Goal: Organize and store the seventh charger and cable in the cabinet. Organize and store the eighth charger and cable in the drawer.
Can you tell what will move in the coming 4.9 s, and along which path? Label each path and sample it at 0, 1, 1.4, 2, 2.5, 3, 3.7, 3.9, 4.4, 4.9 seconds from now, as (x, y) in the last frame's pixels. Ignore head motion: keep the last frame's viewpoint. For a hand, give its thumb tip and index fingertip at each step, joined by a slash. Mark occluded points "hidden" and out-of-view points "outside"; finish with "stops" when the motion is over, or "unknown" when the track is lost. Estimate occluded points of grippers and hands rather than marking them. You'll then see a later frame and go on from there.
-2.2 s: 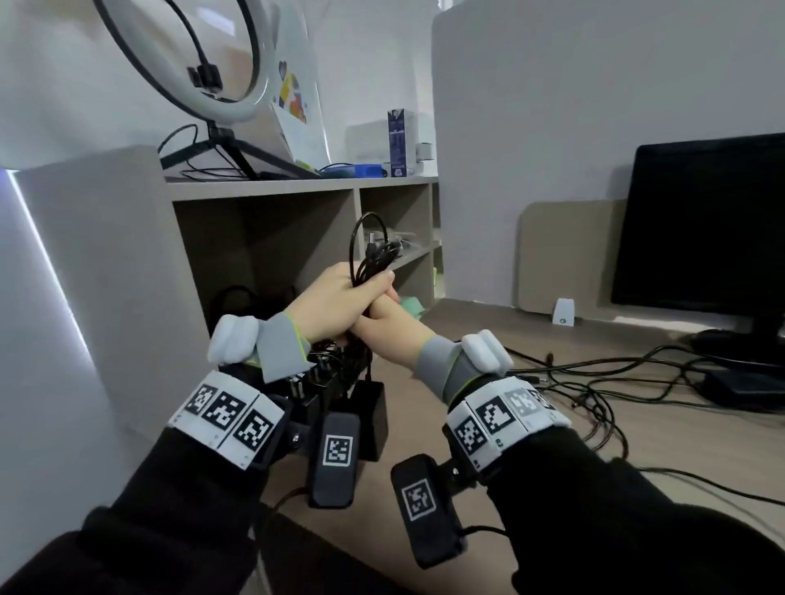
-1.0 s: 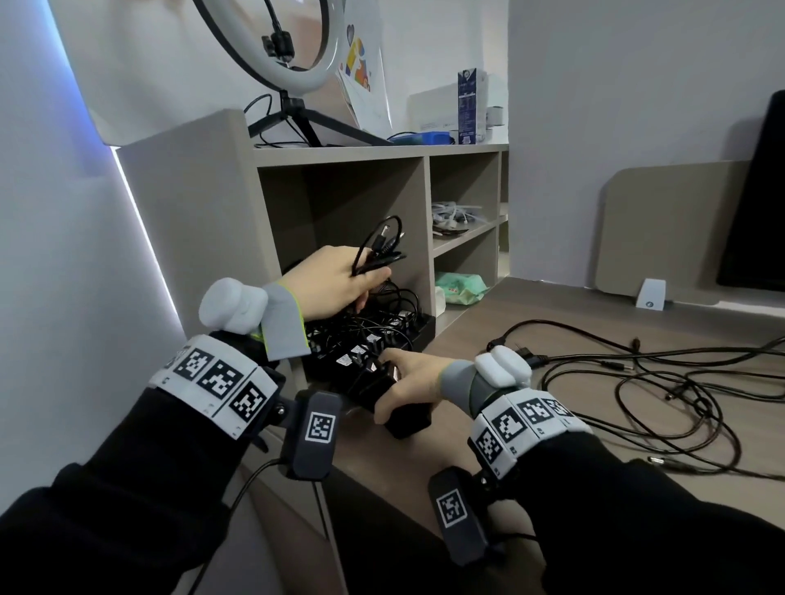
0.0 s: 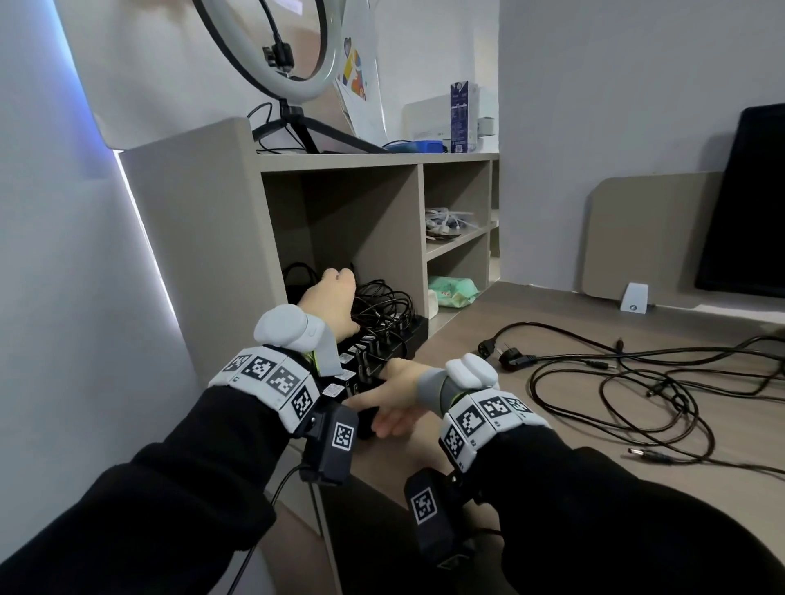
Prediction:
black tray of chargers: (378, 343) (371, 355) (364, 345) (353, 338) (357, 337) (455, 326) stops
black power adapter with cable: hidden hidden hidden hidden hidden hidden hidden hidden outside (772, 436)
left hand: (356, 328)/(349, 293) (377, 335)/(369, 339) (384, 376)/(373, 365) (365, 392)/(365, 374) (344, 404)/(357, 397) (452, 355)/(424, 359) (777, 400)/(754, 393) outside outside outside
right hand: (343, 409)/(373, 407) (382, 336)/(407, 339) (396, 306)/(396, 305) (374, 313)/(374, 298) (383, 324)/(390, 358) (431, 299)/(429, 340) outside outside outside outside

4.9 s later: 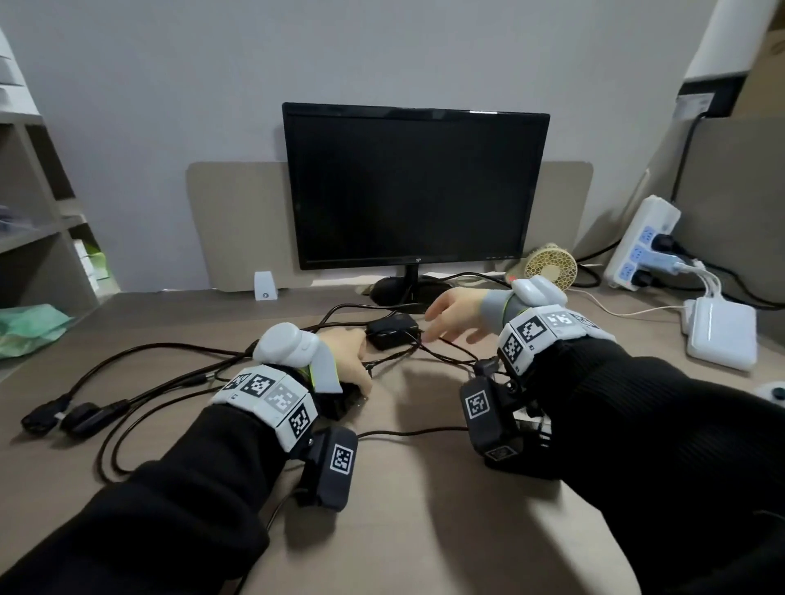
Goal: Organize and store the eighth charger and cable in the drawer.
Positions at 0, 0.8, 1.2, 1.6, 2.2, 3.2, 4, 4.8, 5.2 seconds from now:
black power adapter with cable: (341, 395) (280, 316) (262, 305) (255, 318) (239, 313) (273, 354) (322, 386) (376, 364) (385, 359)
black power adapter with cable: (392, 330) (359, 343) (344, 339) (345, 347) (359, 368) (326, 362) (324, 347) (340, 356) (358, 345)
left hand: (370, 389)/(359, 359) (304, 279)/(307, 272) (284, 269)/(274, 263) (282, 280)/(280, 290) (270, 277)/(272, 265) (297, 308)/(300, 323) (296, 307)/(279, 290) (281, 260)/(291, 275) (305, 270)/(311, 277)
right hand: (425, 338)/(425, 326) (377, 280)/(361, 291) (362, 293)/(387, 288) (326, 347)/(330, 331) (328, 362)/(326, 352) (307, 318)/(322, 320) (318, 317)/(315, 319) (329, 281)/(322, 292) (333, 254)/(334, 288)

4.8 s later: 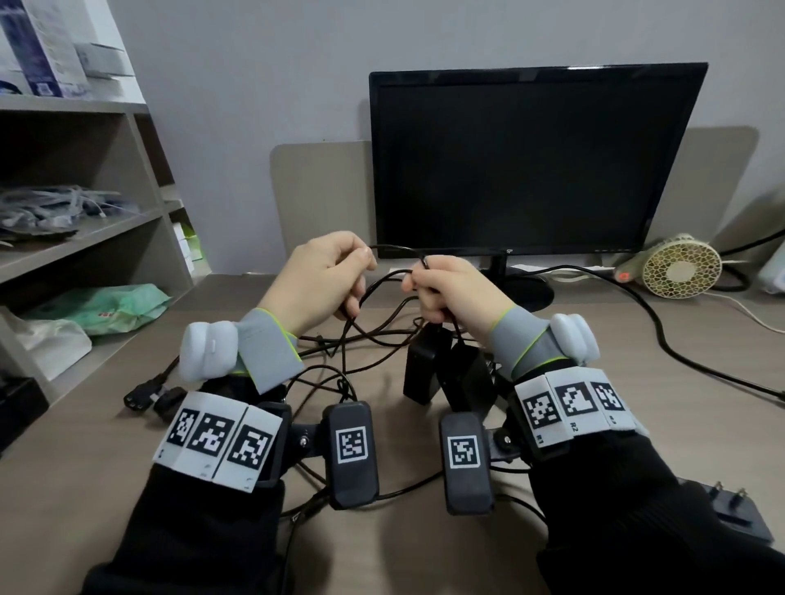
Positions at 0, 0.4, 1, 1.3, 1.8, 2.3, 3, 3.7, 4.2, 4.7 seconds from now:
black power adapter with cable: (467, 378) (481, 375) (483, 376) (481, 382) (488, 373) (487, 386) (494, 377) (508, 372) (509, 370) (522, 371)
black power adapter with cable: (426, 364) (449, 356) (451, 357) (446, 365) (457, 354) (453, 367) (454, 350) (482, 344) (484, 339) (501, 337)
left hand: (365, 252)/(375, 270) (392, 264)/(398, 273) (375, 257)/(376, 261) (381, 235)/(386, 238) (393, 279)/(399, 270) (332, 223)/(352, 208) (317, 262)/(299, 219) (328, 226)/(317, 196) (322, 253)/(288, 258) (324, 256)/(294, 269)
right hand: (416, 276)/(409, 290) (425, 247)/(424, 287) (424, 258)/(422, 284) (396, 262)/(404, 304) (425, 241)/(456, 274) (403, 295)/(437, 300) (412, 254)/(443, 275) (447, 247)/(469, 284) (462, 257)/(480, 280) (483, 242)/(494, 271)

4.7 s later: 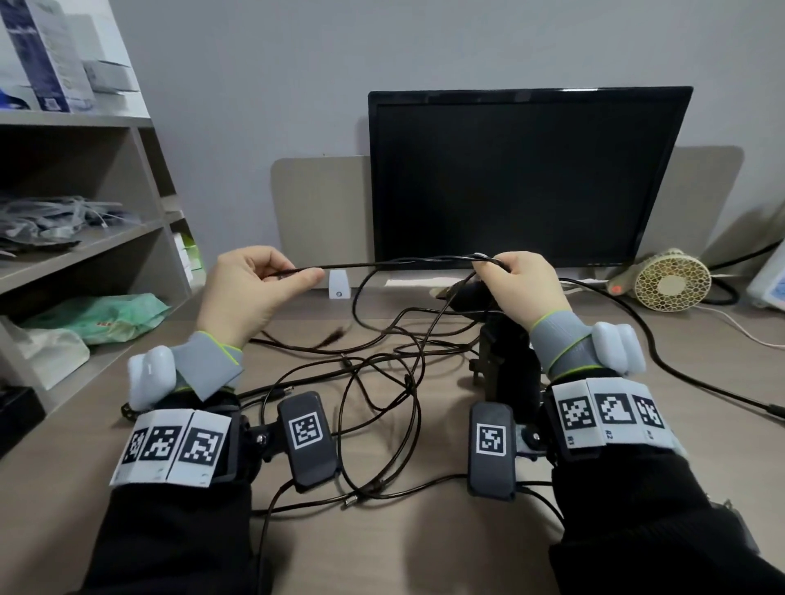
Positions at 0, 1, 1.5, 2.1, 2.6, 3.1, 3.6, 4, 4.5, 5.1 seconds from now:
black power adapter with cable: (515, 383) (487, 396) (505, 389) (503, 385) (483, 395) (488, 395) (490, 396) (505, 386) (498, 387) (513, 362)
black power adapter with cable: (494, 350) (451, 370) (478, 356) (488, 345) (459, 355) (465, 355) (457, 359) (487, 349) (486, 343) (485, 322)
left hand: (322, 269)/(293, 282) (353, 256)/(368, 239) (318, 251)/(290, 231) (327, 285)/(320, 268) (391, 290)/(393, 277) (401, 288)/(400, 290) (400, 268)/(399, 264) (277, 224)/(278, 237) (360, 256)/(350, 286) (389, 272)/(395, 303)
right hand: (477, 256)/(489, 284) (402, 264)/(437, 305) (436, 257)/(467, 293) (468, 250)/(476, 286) (411, 271)/(441, 308) (430, 266)/(443, 304) (412, 262)/(436, 303) (455, 261)/(468, 296) (447, 250)/(472, 277) (453, 203)/(474, 247)

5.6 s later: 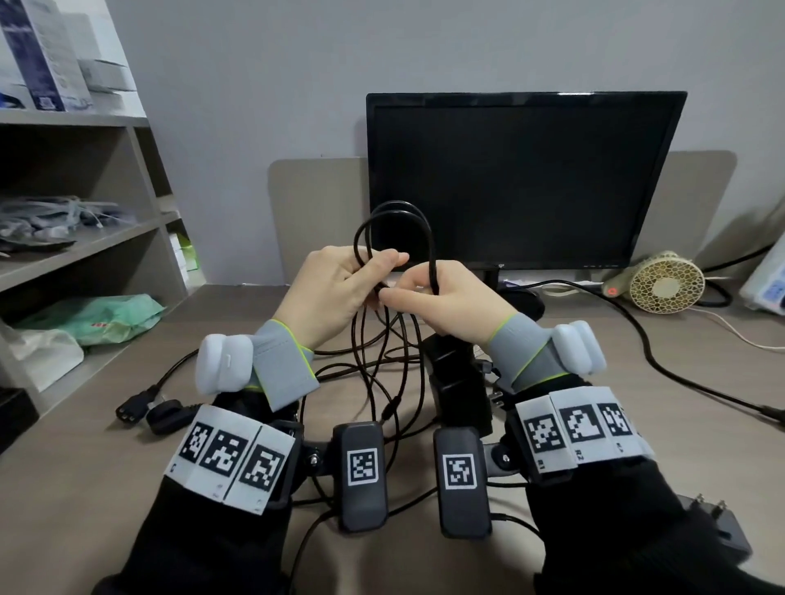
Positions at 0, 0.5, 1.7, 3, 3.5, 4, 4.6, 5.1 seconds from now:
black power adapter with cable: (464, 400) (460, 399) (501, 386) (496, 390) (474, 395) (472, 392) (495, 389) (513, 388)
black power adapter with cable: (444, 356) (442, 352) (482, 351) (483, 347) (453, 355) (452, 349) (481, 345) (496, 351)
left hand: (397, 249)/(416, 258) (424, 290)/(398, 296) (262, 232)/(283, 250) (348, 290)/(362, 275) (424, 267)/(398, 303) (408, 283)/(402, 309) (357, 274)/(354, 300) (327, 330)/(352, 285)
right hand: (380, 288)/(403, 309) (402, 271)/(409, 294) (474, 266)/(494, 284) (449, 261)/(475, 282) (402, 275)/(413, 302) (422, 261)/(442, 289) (462, 245)/(472, 275) (483, 241)/(476, 273)

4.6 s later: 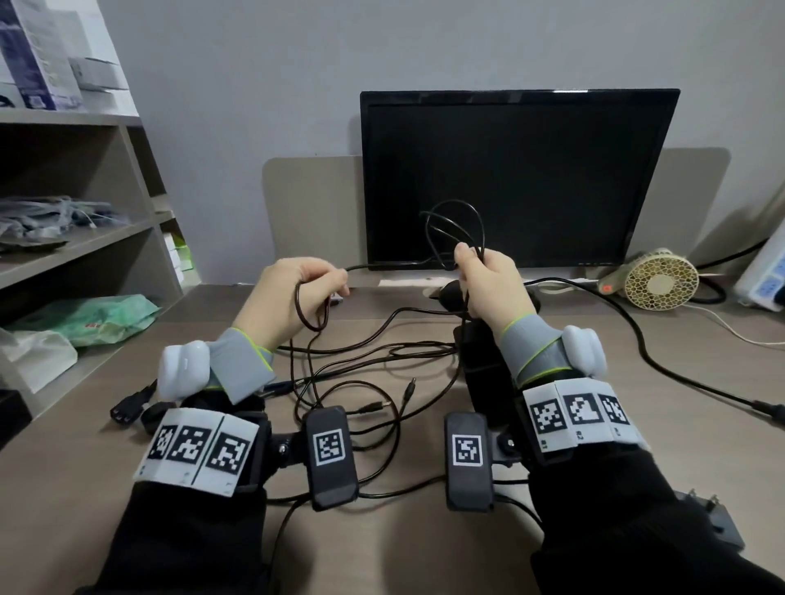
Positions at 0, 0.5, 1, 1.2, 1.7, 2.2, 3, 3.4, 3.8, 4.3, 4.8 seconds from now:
black power adapter with cable: (491, 386) (509, 386) (457, 394) (484, 390) (445, 407) (457, 383) (480, 394) (494, 385) (445, 401) (479, 382) (480, 381)
black power adapter with cable: (476, 343) (492, 349) (432, 358) (466, 343) (425, 361) (446, 334) (461, 354) (480, 339) (435, 356) (469, 335) (458, 347)
left hand: (352, 273)/(349, 299) (322, 330)/(347, 284) (386, 269)/(402, 271) (365, 278)/(375, 294) (389, 270)/(389, 307) (410, 302)/(396, 335) (388, 277)/(367, 300) (360, 266)/(354, 296) (385, 278)/(375, 304) (396, 314)/(380, 337) (362, 305)/(333, 320)
right hand: (457, 243)/(467, 273) (478, 239)/(471, 271) (414, 256)/(430, 289) (437, 252)/(448, 278) (360, 275)/(351, 290) (445, 232)/(435, 258) (378, 297)/(413, 286) (459, 232)/(460, 258) (370, 262)/(388, 291) (470, 219)/(463, 254) (478, 223)/(484, 249)

